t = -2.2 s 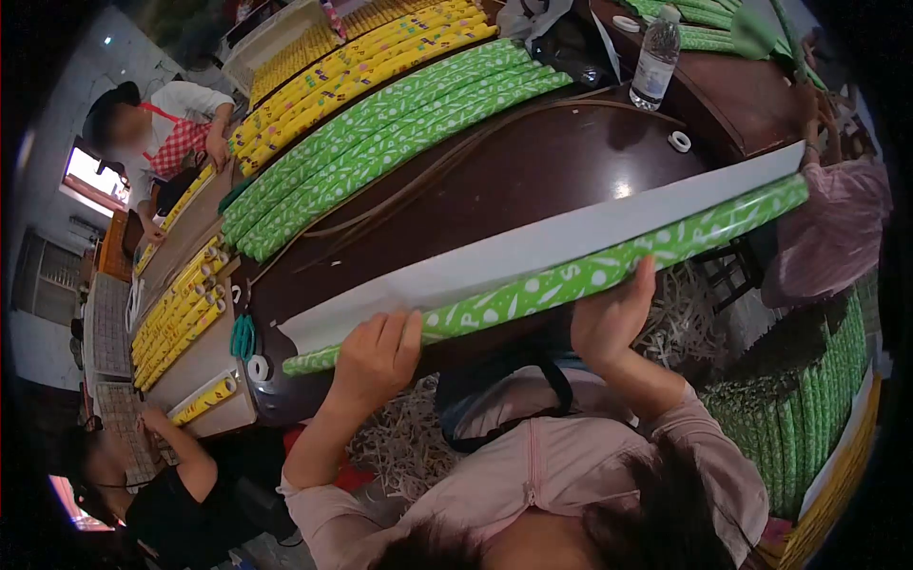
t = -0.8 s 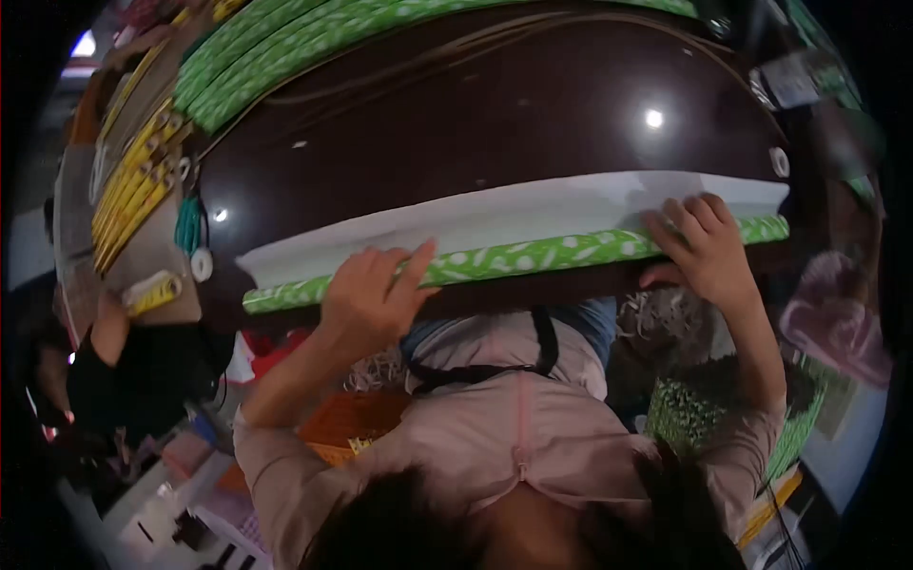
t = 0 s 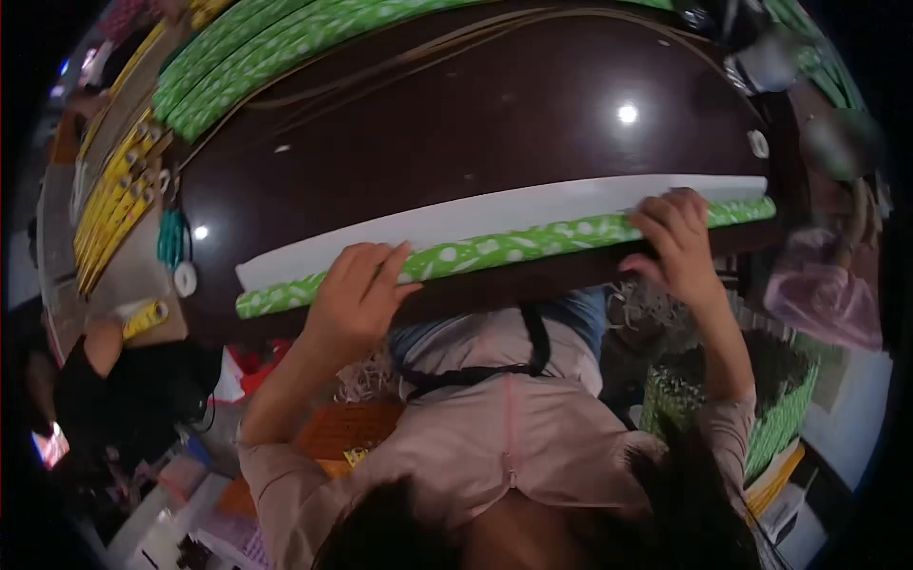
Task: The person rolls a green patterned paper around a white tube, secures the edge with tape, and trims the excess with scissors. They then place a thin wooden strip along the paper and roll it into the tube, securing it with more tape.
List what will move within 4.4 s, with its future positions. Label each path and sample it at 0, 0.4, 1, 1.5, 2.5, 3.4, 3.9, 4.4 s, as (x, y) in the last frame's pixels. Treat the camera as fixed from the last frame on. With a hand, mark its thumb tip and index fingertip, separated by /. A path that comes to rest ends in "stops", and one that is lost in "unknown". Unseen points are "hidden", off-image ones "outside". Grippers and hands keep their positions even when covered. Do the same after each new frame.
green patterned paper roll: (516, 244) (582, 223) (575, 217) (483, 253) (399, 257) (368, 280) (356, 284) (400, 270)
white tape roll: (758, 144) (758, 144) (758, 145) (541, 173) (299, 243) (286, 283) (279, 273) (275, 283)
left hand: (412, 289)/(407, 247) (398, 276)/(390, 234) (381, 273)/(380, 246) (417, 285)/(409, 263) (338, 320)/(321, 296) (290, 321)/(265, 293) (283, 306)/(248, 293) (284, 305)/(246, 279)
right hand: (628, 249)/(631, 211) (638, 243)/(643, 206) (756, 144)/(767, 142) (560, 169)/(553, 164) (285, 231)/(291, 245) (293, 294)/(282, 287) (300, 285)/(283, 281) (295, 297)/(273, 284)

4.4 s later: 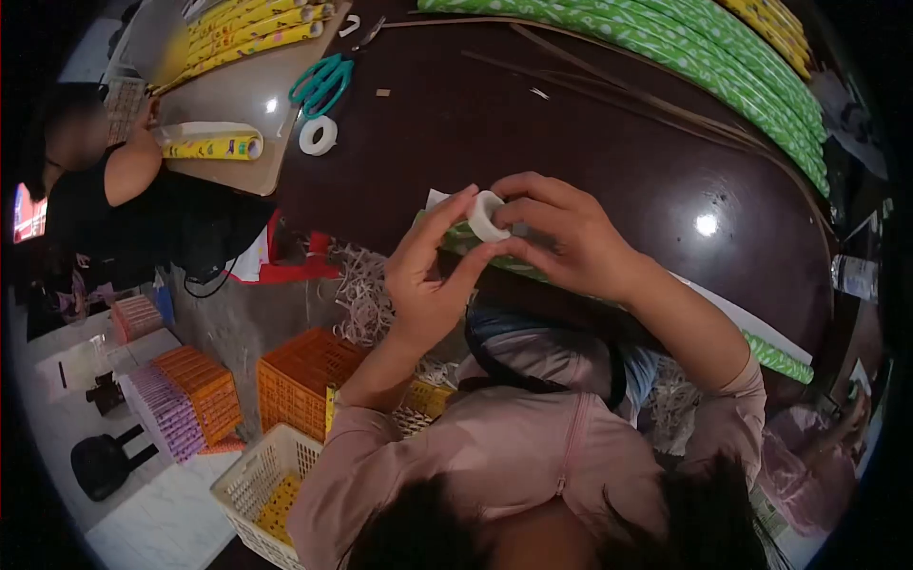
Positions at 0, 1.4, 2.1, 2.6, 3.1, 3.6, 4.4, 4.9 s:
green patterned paper roll: (628, 292) (628, 292) (628, 292) (628, 292) (628, 292) (628, 292) (614, 285) (610, 285)
white tape roll: (489, 217) (535, 233) (543, 226) (545, 218) (543, 221) (543, 222) (600, 227) (636, 231)
left hand: (493, 246)/(471, 193) (437, 202)/(410, 196) (434, 195)/(410, 192) (441, 191)/(415, 188) (440, 192)/(415, 188) (440, 190)/(418, 187) (493, 249)/(500, 219) (497, 246)/(497, 213)
right hand: (507, 246)/(501, 220) (511, 239)/(513, 232) (518, 230)/(517, 227) (520, 224)/(521, 221) (517, 222)/(516, 217) (518, 221)/(527, 229) (520, 224)/(524, 224) (613, 261)/(632, 248)

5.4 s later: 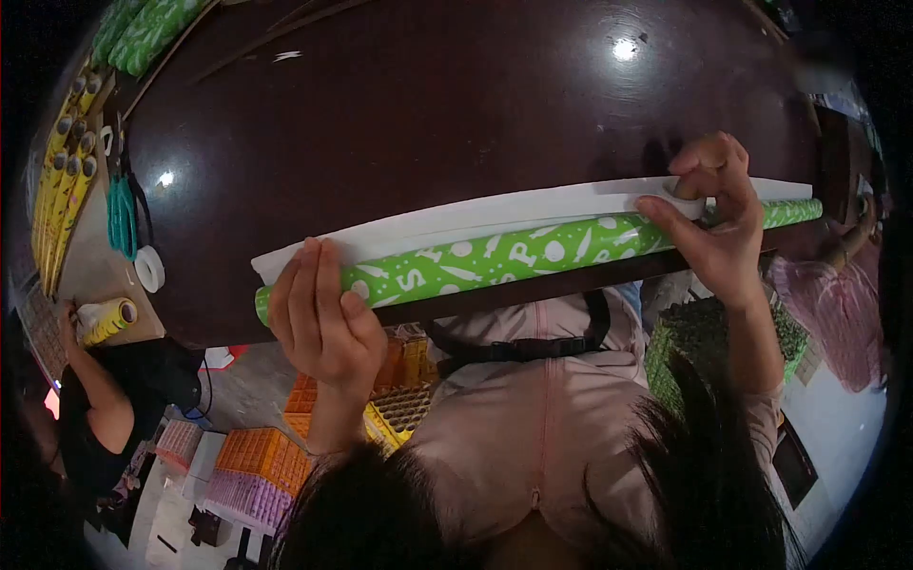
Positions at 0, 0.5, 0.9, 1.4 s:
green patterned paper roll: (549, 247) (582, 242) (570, 245) (584, 240)
white tape roll: (686, 204) (676, 200) (671, 196) (668, 194)
right hand: (649, 204)/(675, 166) (640, 197)/(659, 170) (635, 193)/(655, 172) (634, 192)/(652, 166)

